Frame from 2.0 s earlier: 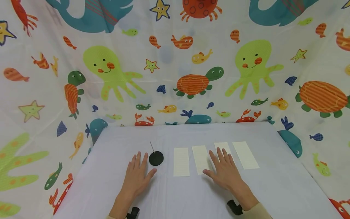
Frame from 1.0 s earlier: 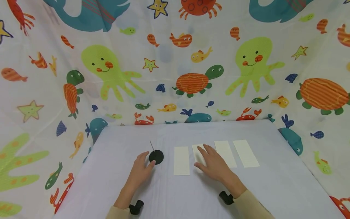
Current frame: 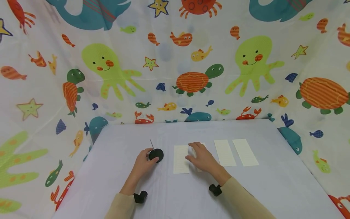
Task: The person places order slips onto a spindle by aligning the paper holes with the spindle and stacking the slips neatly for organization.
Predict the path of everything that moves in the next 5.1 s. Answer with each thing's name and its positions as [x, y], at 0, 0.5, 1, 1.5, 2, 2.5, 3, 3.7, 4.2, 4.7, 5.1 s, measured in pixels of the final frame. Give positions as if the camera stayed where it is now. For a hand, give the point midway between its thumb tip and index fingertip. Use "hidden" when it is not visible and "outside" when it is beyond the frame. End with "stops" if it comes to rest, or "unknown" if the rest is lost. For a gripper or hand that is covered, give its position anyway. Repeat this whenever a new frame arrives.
white paper order slip: [181, 159] [181, 159] [181, 159] [181, 159] [180, 161] [177, 161] [179, 159] [179, 156] [176, 155] [174, 151] [172, 149]
right hand: [185, 151] [181, 156] [181, 158] [181, 159] [180, 162] [178, 159] [178, 157] [178, 155] [176, 153] [174, 149] [172, 148]

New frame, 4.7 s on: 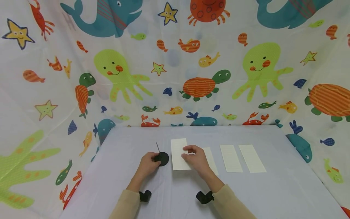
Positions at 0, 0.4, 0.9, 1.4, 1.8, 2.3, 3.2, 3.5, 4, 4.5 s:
white paper order slip: [180, 155] [178, 153] [173, 151] [169, 150] [165, 150] [163, 150] stops
left hand: [155, 159] [154, 159] [151, 151] [148, 142] [150, 138] [152, 138] stops
right hand: [180, 153] [178, 151] [173, 149] [168, 148] [165, 148] [162, 149] [162, 151] stops

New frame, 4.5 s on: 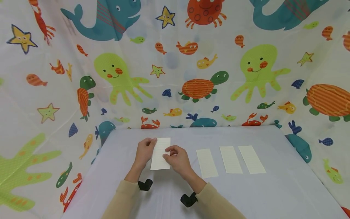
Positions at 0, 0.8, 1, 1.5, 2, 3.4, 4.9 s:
white paper order slip: [161, 153] [163, 160] [163, 161] [165, 166] [165, 169] stops
left hand: [153, 141] [154, 148] [155, 149] [156, 154] [157, 156] [159, 161] [158, 160]
right hand: [161, 154] [163, 160] [163, 162] [165, 168] [167, 172] [172, 177] [203, 161]

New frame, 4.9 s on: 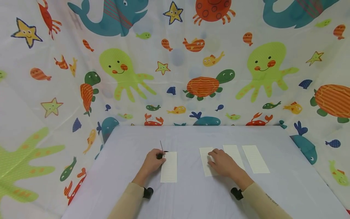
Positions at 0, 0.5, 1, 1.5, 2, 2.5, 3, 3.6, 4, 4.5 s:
white paper order slip: [208, 162] [208, 162] [208, 162] [207, 163] [204, 163] [198, 162] [192, 162] [186, 159] [181, 157] [178, 155]
left hand: [161, 158] [161, 158] [161, 158] [161, 158] [161, 158] [161, 158] [161, 158] [161, 158] [159, 155] [155, 147]
right hand: [206, 160] [209, 161] [209, 162] [208, 163] [203, 163] [197, 161] [192, 161] [185, 157] [181, 155] [178, 152]

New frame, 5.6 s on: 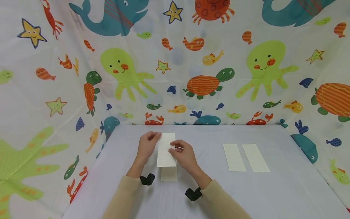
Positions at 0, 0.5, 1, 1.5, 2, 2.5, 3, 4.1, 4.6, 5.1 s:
white paper order slip: [167, 150] [165, 150] [166, 150] [166, 150] [166, 150] [166, 150] [166, 151] [168, 160] [169, 163] [169, 165]
left hand: [157, 134] [156, 136] [157, 136] [158, 136] [159, 136] [158, 136] [158, 138] [160, 148] [160, 151] [161, 152]
right hand: [167, 147] [165, 147] [167, 148] [166, 148] [167, 150] [167, 150] [166, 151] [168, 160] [170, 165] [171, 168]

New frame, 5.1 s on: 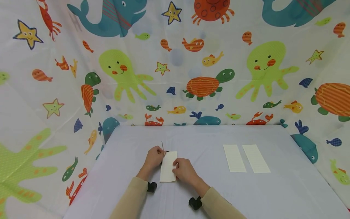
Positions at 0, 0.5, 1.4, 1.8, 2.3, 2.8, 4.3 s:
right hand: [171, 169] [171, 170] [172, 171] [176, 173] [184, 175] [195, 173] [232, 156]

